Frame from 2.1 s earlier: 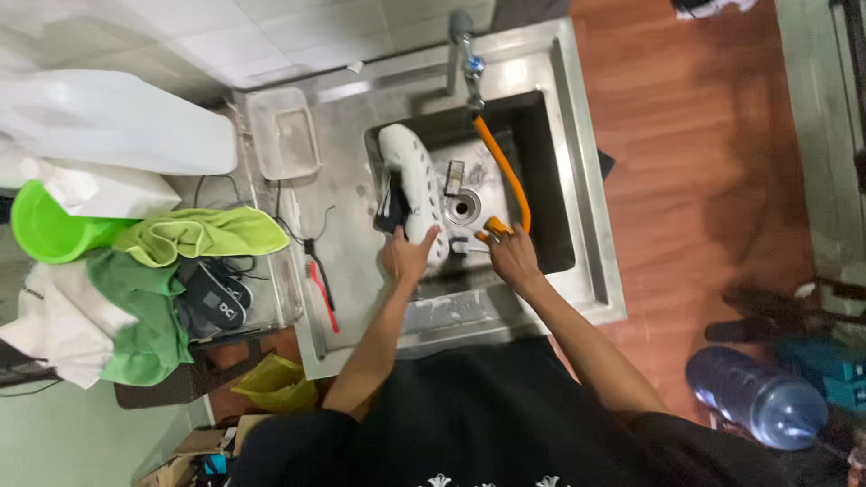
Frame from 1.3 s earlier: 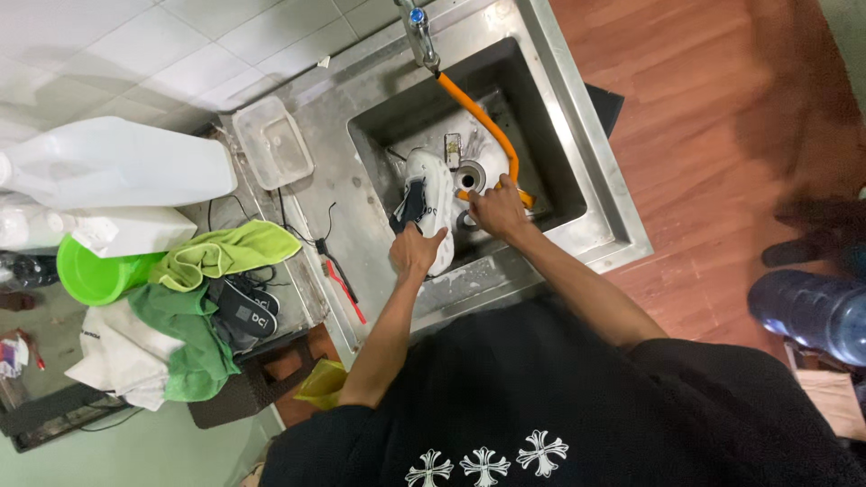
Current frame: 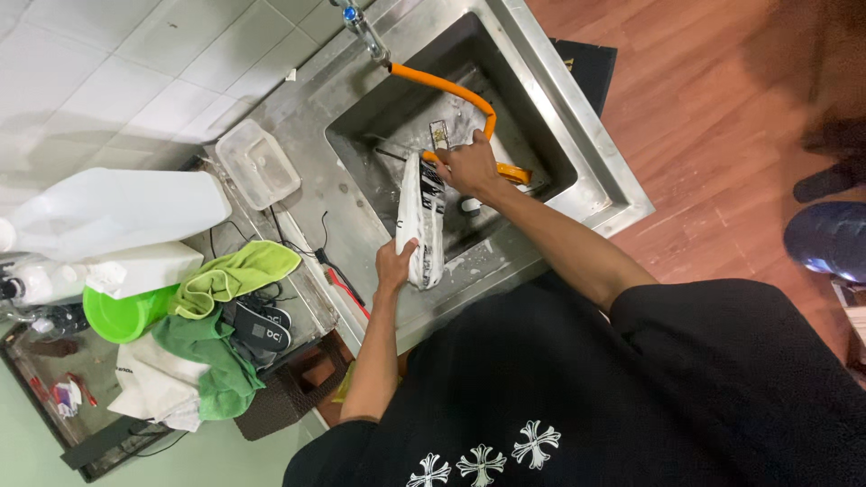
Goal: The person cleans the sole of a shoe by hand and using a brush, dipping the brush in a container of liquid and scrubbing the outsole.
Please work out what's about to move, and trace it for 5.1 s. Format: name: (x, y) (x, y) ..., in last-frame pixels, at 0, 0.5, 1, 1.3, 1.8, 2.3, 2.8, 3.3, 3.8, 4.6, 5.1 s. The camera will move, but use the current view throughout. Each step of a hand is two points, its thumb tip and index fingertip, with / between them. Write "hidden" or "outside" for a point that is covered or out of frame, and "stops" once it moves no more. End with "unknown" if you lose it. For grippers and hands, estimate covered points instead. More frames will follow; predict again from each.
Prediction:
white and black sneaker: (421, 219) (421, 212) (409, 192) (398, 177) (397, 161) (400, 164) (401, 170) (401, 179) (404, 202) (471, 139) (407, 186)
orange hose: (467, 95) (472, 95) (460, 107) (456, 113) (458, 111) (457, 113) (453, 121) (459, 113) (460, 102) (395, 96) (395, 96)
left hand: (415, 237)/(409, 253) (420, 237)/(408, 245) (415, 216)/(405, 227) (412, 200)/(397, 215) (415, 186)/(396, 202) (417, 184)/(394, 195) (410, 179)/(386, 187) (397, 185)/(375, 198) (374, 222)/(375, 220) (442, 201)/(427, 177) (429, 187)/(423, 198)
right hand: (437, 163)/(439, 158) (445, 167)/(447, 159) (437, 187)/(442, 183) (439, 197)/(439, 190) (447, 193)/(451, 191) (444, 198)/(454, 198) (451, 214)/(458, 211) (448, 202)/(455, 198) (472, 174)/(473, 174) (488, 199)/(504, 145) (435, 175)/(435, 172)

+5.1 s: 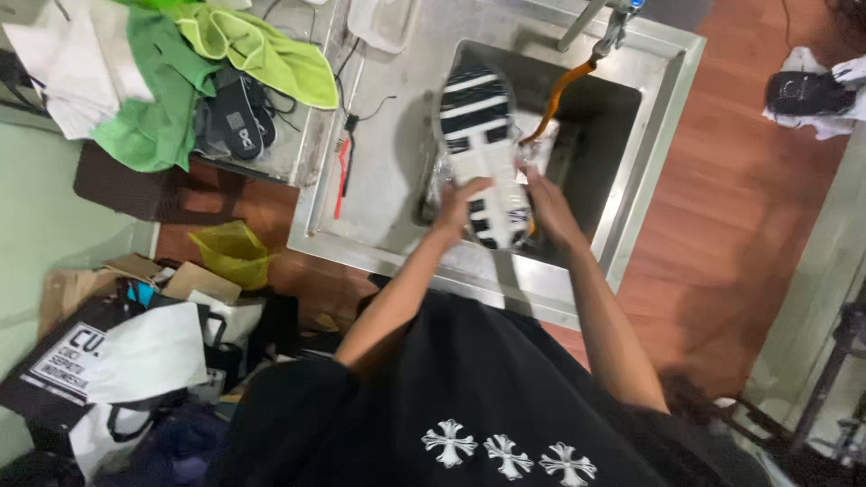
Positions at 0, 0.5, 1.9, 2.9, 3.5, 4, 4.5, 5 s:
white and black sneaker: (482, 156) (388, 180) (391, 175) (388, 177) (397, 180) (394, 181) (395, 177) (369, 189)
red toothbrush: (342, 177) (342, 177) (342, 177) (314, 174) (513, 158) (599, 117) outside outside
blue-capped tap handle: (635, 4) (635, 4) (635, 4) (635, 4) (635, 4) (635, 4) outside outside
left hand: (501, 176)/(477, 175) (413, 197)/(392, 193) (405, 207)/(382, 184) (391, 205)/(358, 179) (416, 203)/(387, 179) (412, 204)/(391, 184) (407, 197)/(380, 169) (374, 203)/(369, 199)
right hand: (521, 175)/(514, 170) (499, 225)/(496, 217) (347, 163)/(342, 157) (313, 162)/(324, 164) (509, 156)/(510, 154) (594, 121)/(597, 116) outside (463, 178)/(470, 185)

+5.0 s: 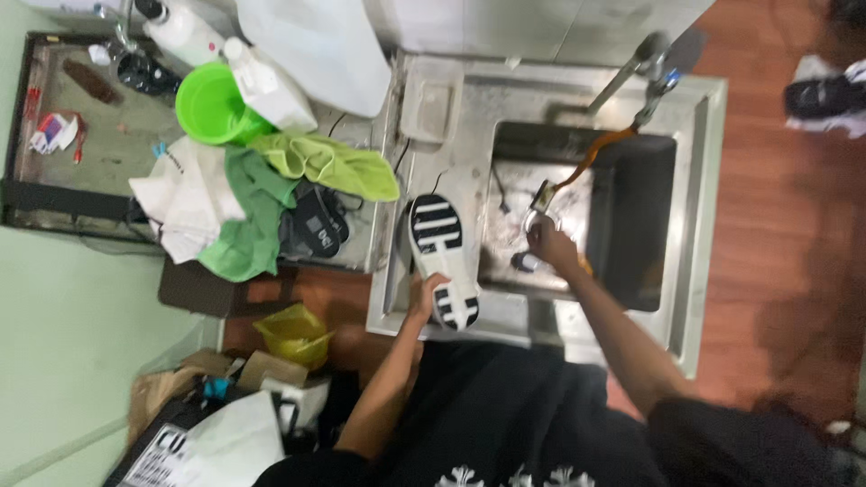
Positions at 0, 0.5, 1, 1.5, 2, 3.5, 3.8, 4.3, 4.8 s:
white and black sneaker: (444, 260) (449, 258) (447, 248) (444, 226) (457, 254) (474, 270) stops
red toothbrush: (532, 74) (446, 95) (440, 89) (617, 312) (584, 299) (516, 279) (537, 263) (521, 284) (526, 287)
left hand: (452, 272)/(444, 269) (455, 271)/(447, 261) (453, 273)/(445, 257) (444, 238)/(441, 234) (449, 264)/(449, 252) (476, 289)/(466, 237) (478, 284)/(459, 250) stops
right hand: (526, 234)/(533, 239) (444, 96)/(443, 98) (441, 100)/(439, 94) (614, 310)/(618, 303) (579, 301)/(579, 287) (512, 283)/(505, 262) (533, 258)/(525, 245) (515, 277)/(512, 269) (517, 278)/(514, 269)

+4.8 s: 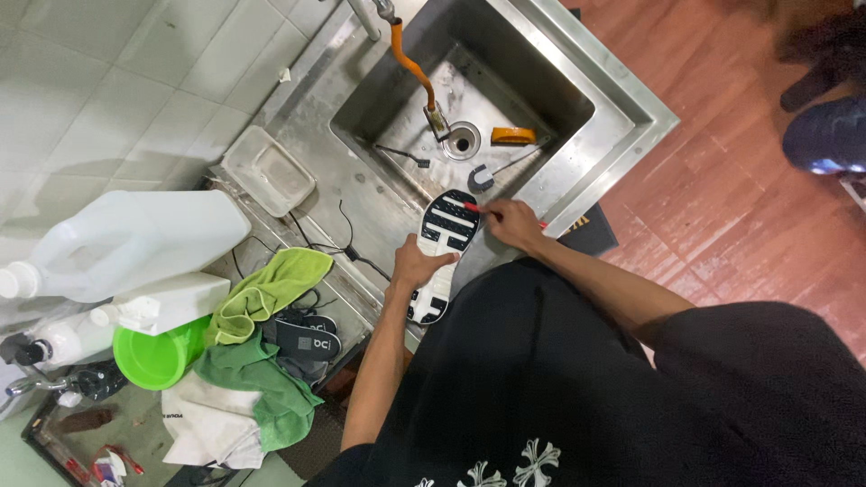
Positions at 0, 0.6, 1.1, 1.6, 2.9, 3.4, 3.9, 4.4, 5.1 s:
white and black sneaker: (441, 253) (442, 258) (446, 255) (444, 261) (439, 262) (407, 250) (402, 251) (400, 250) (412, 249)
red toothbrush: (498, 214) (483, 207) (485, 207) (510, 227) (484, 233) (497, 204) (415, 214) (415, 194) (491, 174)
left hand: (459, 256)/(426, 244) (459, 260)/(427, 245) (465, 263)/(430, 244) (464, 266)/(429, 248) (457, 263)/(426, 246) (426, 239)/(390, 243) stops
right hand: (484, 216)/(476, 212) (469, 207)/(463, 204) (475, 219)/(469, 213) (494, 230)/(491, 224) (475, 237)/(470, 232) (494, 206)/(488, 200) (409, 217)/(401, 213) (402, 198)/(399, 198) (478, 172)/(476, 173)

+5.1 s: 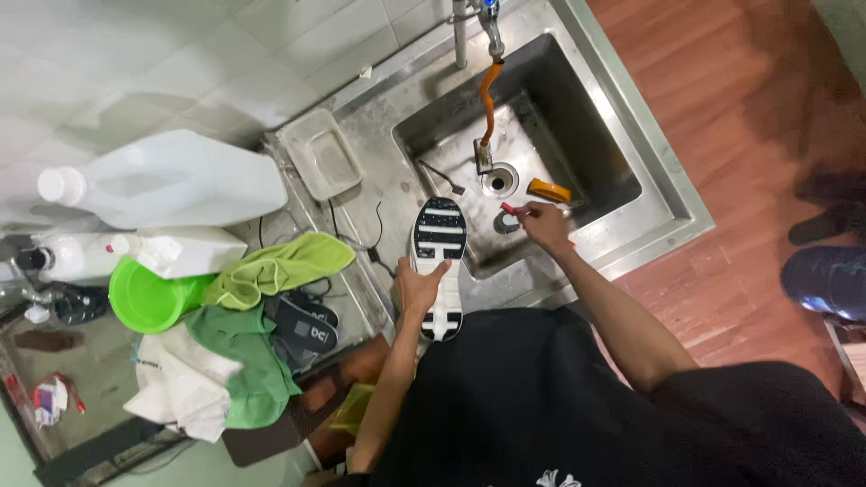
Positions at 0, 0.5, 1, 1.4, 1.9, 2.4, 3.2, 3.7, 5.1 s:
white and black sneaker: (437, 266) (438, 262) (442, 265) (445, 268) (429, 248) (420, 239) (431, 239) (433, 241) (429, 248)
red toothbrush: (529, 219) (475, 248) (470, 250) (479, 249) (445, 245) (447, 257) (575, 243) (581, 245) (539, 104)
left hand: (449, 260)/(413, 259) (446, 261)/(416, 261) (446, 262)/(420, 260) (439, 260)/(422, 268) (413, 237)/(401, 250) (403, 234)/(397, 250) (403, 231)/(405, 232) (410, 229)/(411, 240) (409, 232)/(420, 253)
right hand: (517, 213)/(515, 213) (461, 250)/(457, 247) (459, 253)/(456, 248) (471, 252)/(465, 249) (445, 245)/(438, 241) (449, 259)/(444, 256) (573, 247)/(572, 231) (574, 251)/(572, 242) (537, 110)/(525, 91)

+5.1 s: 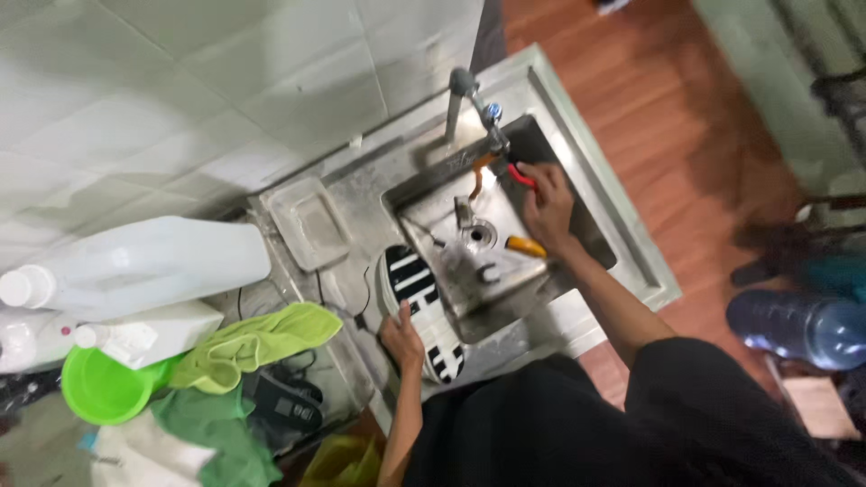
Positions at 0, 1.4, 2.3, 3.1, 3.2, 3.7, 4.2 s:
white and black sneaker: (421, 313) (417, 307) (421, 312) (413, 310) (411, 301) (410, 298) (404, 293)
red toothbrush: (529, 183) (456, 167) (371, 212) (350, 202) (410, 226) (428, 312) (442, 338)
blue-capped tap handle: (492, 112) (477, 103) (494, 94) (494, 94) hidden hidden hidden
left hand: (401, 298)/(411, 316) (394, 300)/(400, 310) (383, 301)/(404, 316) (376, 302)/(393, 319) (373, 299)/(390, 316) (379, 295)/(389, 300) (374, 292)/(380, 295)
right hand: (527, 187)/(517, 171) (470, 176)/(487, 117) (375, 223)/(365, 213) (356, 211)/(345, 201) (410, 239)/(400, 224) (430, 320)/(423, 311) (441, 338)/(439, 338)

